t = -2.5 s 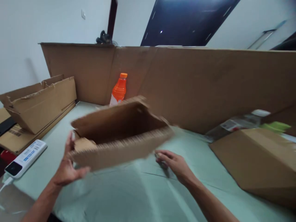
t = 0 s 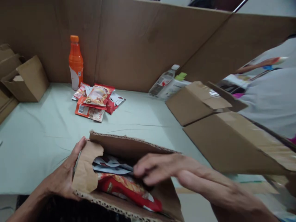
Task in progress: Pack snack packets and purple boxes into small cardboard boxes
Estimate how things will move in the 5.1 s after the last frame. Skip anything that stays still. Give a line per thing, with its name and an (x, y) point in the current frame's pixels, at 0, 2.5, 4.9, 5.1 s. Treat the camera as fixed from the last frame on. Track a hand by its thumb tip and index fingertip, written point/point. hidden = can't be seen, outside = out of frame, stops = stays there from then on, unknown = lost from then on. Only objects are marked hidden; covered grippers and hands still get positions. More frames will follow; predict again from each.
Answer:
taped cardboard box with torn flaps: (127, 179) outside outside outside
cardboard box with notched flaps: (236, 143) hidden (113, 169) (112, 160)
purple tissue pack: hidden hidden (116, 155) (120, 151)
bunch of red and pale blue snack packets: (124, 183) (101, 87) stops
left hand: (88, 200)/(81, 136) (10, 128)/outside (79, 183)/(69, 133) (80, 182)/(70, 134)
right hand: (176, 186)/(143, 189) (121, 124)/(119, 123) (132, 167)/(118, 160) (121, 158)/(110, 139)

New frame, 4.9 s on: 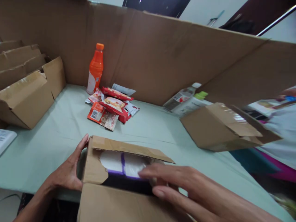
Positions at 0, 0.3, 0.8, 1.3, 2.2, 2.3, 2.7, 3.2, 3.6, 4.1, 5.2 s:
cardboard box with notched flaps: (127, 182) (127, 170) (133, 169) (132, 164) (132, 163) (132, 162) (130, 162) (63, 104) (68, 83) (68, 80) (68, 80)
wide cardboard box with clear tape: (223, 128) (223, 128) (223, 128) (223, 128) (223, 128) (223, 128) (223, 128) (223, 128) (223, 128) (223, 128) (244, 131)
purple tissue pack: (138, 169) (138, 164) (140, 134) (141, 115) (148, 111) stops
purple tissue pack: (111, 164) (111, 164) (111, 164) (111, 164) (180, 111) (192, 101) (146, 126) (146, 126) (145, 127) (146, 125) (138, 123)
left hand: (94, 191)/(85, 135) (93, 190)/(86, 136) (95, 188)/(91, 136) (96, 183)/(92, 136) (98, 183)/(93, 136) (98, 183)/(92, 135) (95, 185)/(89, 137) (63, 124)/(26, 110) (67, 92)/(60, 88) (82, 126)/(76, 113) (89, 136)/(84, 122)
right hand: (160, 186)/(141, 175) (139, 172)/(128, 148) unknown

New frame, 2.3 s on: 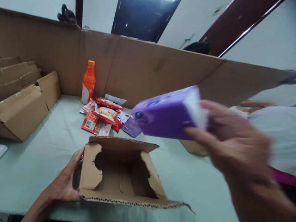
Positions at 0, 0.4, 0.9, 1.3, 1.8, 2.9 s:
cardboard box with notched flaps: (124, 174) (122, 173) (58, 116) (64, 95) stops
wide cardboard box with clear tape: (193, 147) (193, 147) (193, 147) (193, 147) (193, 147) (221, 139)
purple tissue pack: (169, 115) (135, 136) (135, 136) (135, 137) (137, 135) (131, 133)
left hand: (91, 198)/(86, 147) (88, 200)/(83, 148) (57, 135)/(21, 123) (63, 104)/(56, 100) (77, 137)/(71, 124) (84, 148)/(79, 133)
right hand: (189, 127)/(200, 100) (145, 142)/(143, 133) (141, 147)/(144, 139) (135, 152)/(141, 144) (131, 145)/(134, 139) (230, 141)/(228, 145)

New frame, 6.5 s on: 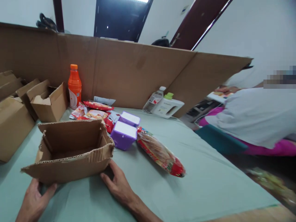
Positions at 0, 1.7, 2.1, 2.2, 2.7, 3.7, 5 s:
wide cardboard box with clear tape: (72, 151) (90, 162) (91, 172) (91, 172) (91, 172) (95, 172) (98, 166)
long red and clear snack bag: (160, 152) (160, 152) (151, 152) (144, 151) (105, 148) (97, 170) hidden
left hand: (55, 178)/(49, 170) (61, 187)/(60, 174) (45, 195)/(31, 164) outside/(28, 174) (72, 190)/(64, 180) (67, 186)/(67, 162) (69, 165)/(77, 150)
right hand: (103, 175)/(100, 162) (160, 156)/(167, 143) unknown

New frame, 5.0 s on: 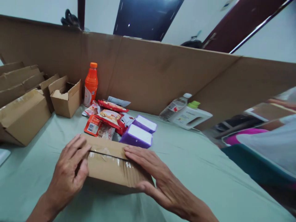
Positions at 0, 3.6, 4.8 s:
cardboard box with notched flaps: (66, 97) (73, 178) hidden
wide cardboard box with clear tape: (113, 163) (247, 153) (247, 153)
left hand: (82, 158)/(91, 145) (30, 211)/(44, 217) unknown
right hand: (132, 182)/(122, 152) (118, 194)/(112, 179) (162, 152)/(154, 149)

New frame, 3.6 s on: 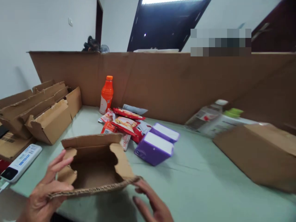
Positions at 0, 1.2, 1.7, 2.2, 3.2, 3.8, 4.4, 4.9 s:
cardboard box with notched flaps: (95, 166) hidden (137, 191) (122, 186) (136, 186) (135, 193) (137, 193) (134, 182)
purple tissue pack: (164, 133) (164, 133) (164, 133) (164, 133) (164, 156) (163, 179) (147, 185) (145, 185)
purple tissue pack: (154, 149) (154, 149) (201, 134) (112, 174) (109, 176) stops
right hand: (134, 197)/(128, 182) (183, 159)/(175, 157) (184, 140)/(196, 121) (115, 187)/(104, 163) unknown

